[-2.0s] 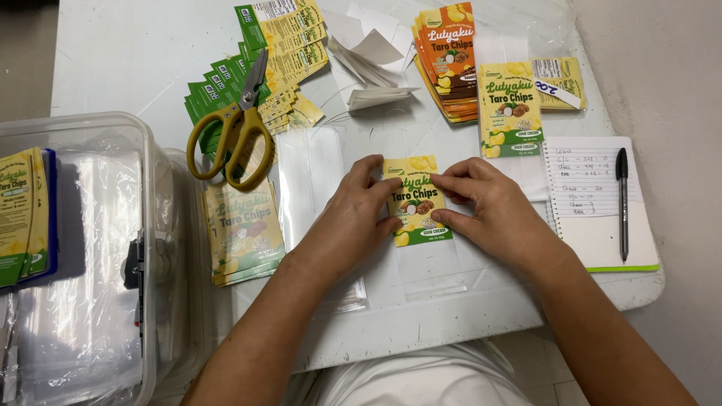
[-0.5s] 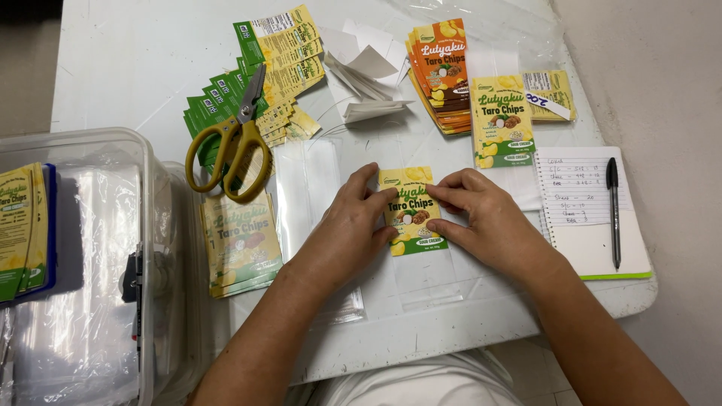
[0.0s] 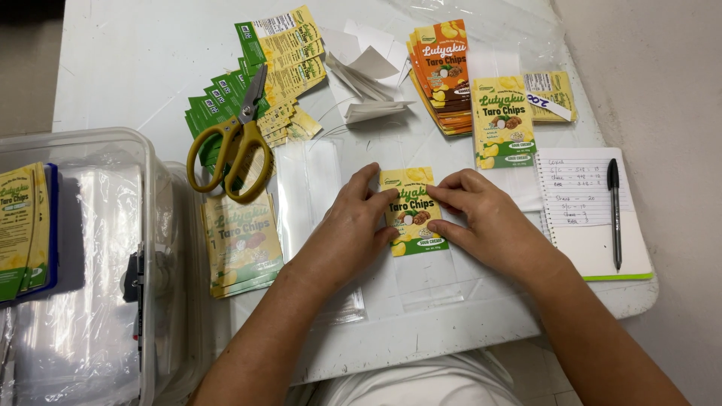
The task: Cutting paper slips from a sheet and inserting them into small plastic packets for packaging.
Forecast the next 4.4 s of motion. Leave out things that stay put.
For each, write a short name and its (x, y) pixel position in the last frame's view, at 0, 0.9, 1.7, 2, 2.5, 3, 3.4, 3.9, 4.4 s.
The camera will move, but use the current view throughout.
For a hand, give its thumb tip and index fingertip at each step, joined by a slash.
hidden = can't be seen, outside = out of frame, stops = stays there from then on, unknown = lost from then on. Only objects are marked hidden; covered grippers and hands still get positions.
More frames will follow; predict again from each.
yellow-green taro chips label: (413, 211) (416, 214) (422, 192) (412, 207) (413, 216) (416, 214) (417, 216) (504, 120) (502, 122)
clear plastic packet: (420, 235) (421, 234) (425, 237) (421, 234) (423, 234) (421, 229) (422, 230) (505, 125) (503, 132)
white backing paper: hidden hidden (417, 206) (445, 292) (351, 15) (366, 53) (362, 44) stops
left hand: (391, 230)/(392, 192) (391, 234)/(392, 203) (395, 223)/(399, 220) (411, 297)/(419, 295) (343, 60)/(351, 48) (328, 71)/(344, 28) (332, 101)/(333, 60) (267, 135)/(259, 100) (277, 133)/(269, 103)
right hand: (433, 223)/(431, 190) (398, 180)/(414, 181) (405, 188)/(399, 177) (402, 200)/(392, 177) (385, 264)/(378, 188) (407, 218)/(412, 131) (417, 222)/(413, 127) (526, 100)/(549, 57) (519, 101)/(531, 62)

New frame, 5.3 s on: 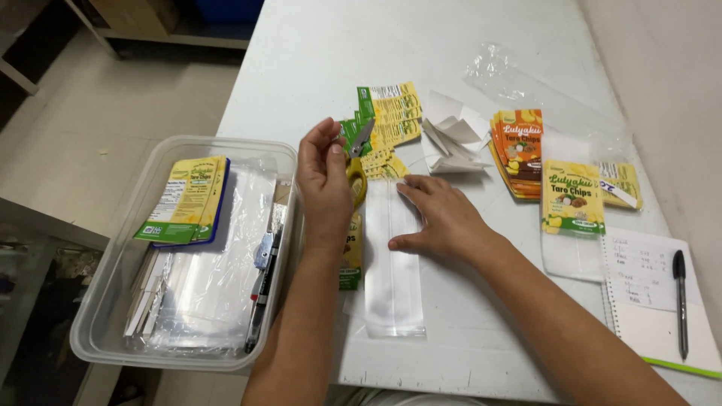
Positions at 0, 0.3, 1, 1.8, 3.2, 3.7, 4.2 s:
clear plastic packet: (393, 257) (393, 257) (393, 259) (464, 270) (509, 293) stops
yellow-green taro chips label: (341, 248) (341, 248) (341, 248) (341, 248) (340, 252) (359, 261) (432, 180)
left hand: (335, 150)/(334, 122) (342, 149)/(338, 126) (351, 154)/(344, 129) (358, 159)/(352, 133) (334, 150)/(329, 125) (327, 149)/(321, 123) (389, 165)/(396, 154)
right hand: (388, 246)/(401, 186) (391, 230)/(402, 173) (399, 211)/(399, 181) (465, 201)/(460, 184) (349, 288)/(355, 288) (358, 292)/(346, 290) (456, 212)/(457, 214)

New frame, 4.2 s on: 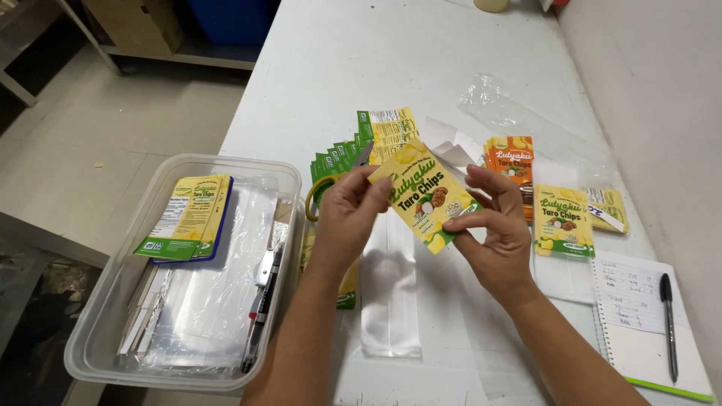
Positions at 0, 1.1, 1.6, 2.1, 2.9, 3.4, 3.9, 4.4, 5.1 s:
yellow-green taro chips label: (424, 195) (421, 206) (441, 237) (468, 259) (473, 270) (473, 270) (472, 261) (475, 265) (477, 265)
left hand: (383, 181)/(390, 171) (398, 195)/(392, 176) (432, 214)/(427, 198) (448, 234)/(451, 226) (442, 239)/(445, 241) (443, 244)/(444, 245) stops
right hand: (446, 226)/(447, 228) (463, 223)/(458, 195) (441, 225)/(442, 200) (444, 233)/(451, 222) (443, 245)/(449, 238) (444, 249)/(448, 242) (445, 250)/(448, 244) stops

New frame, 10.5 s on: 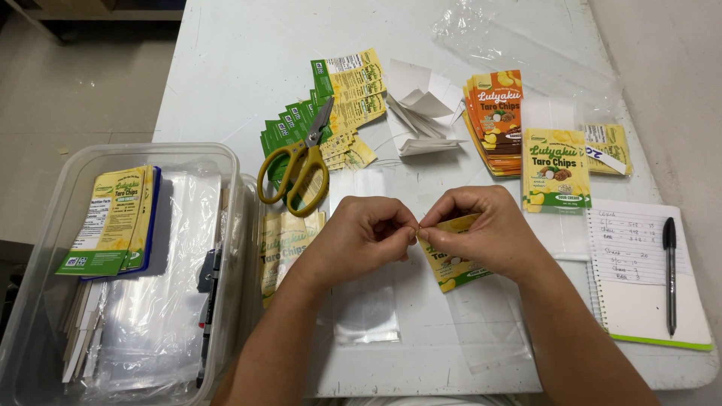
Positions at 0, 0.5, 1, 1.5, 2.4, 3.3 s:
yellow-green taro chips label: (455, 253) (454, 252) (402, 198) (411, 186) (423, 175) (387, 162)
left hand: (411, 236)/(416, 240) (414, 228)/(417, 235) (423, 223)/(429, 224) (415, 202)/(402, 194) (406, 186)/(412, 167) (369, 172)/(359, 153)
right hand: (426, 237)/(426, 229) (424, 232)/(429, 219) (419, 218)/(420, 179) (424, 194)/(418, 176) (454, 205)/(450, 155) (476, 319)/(462, 265)

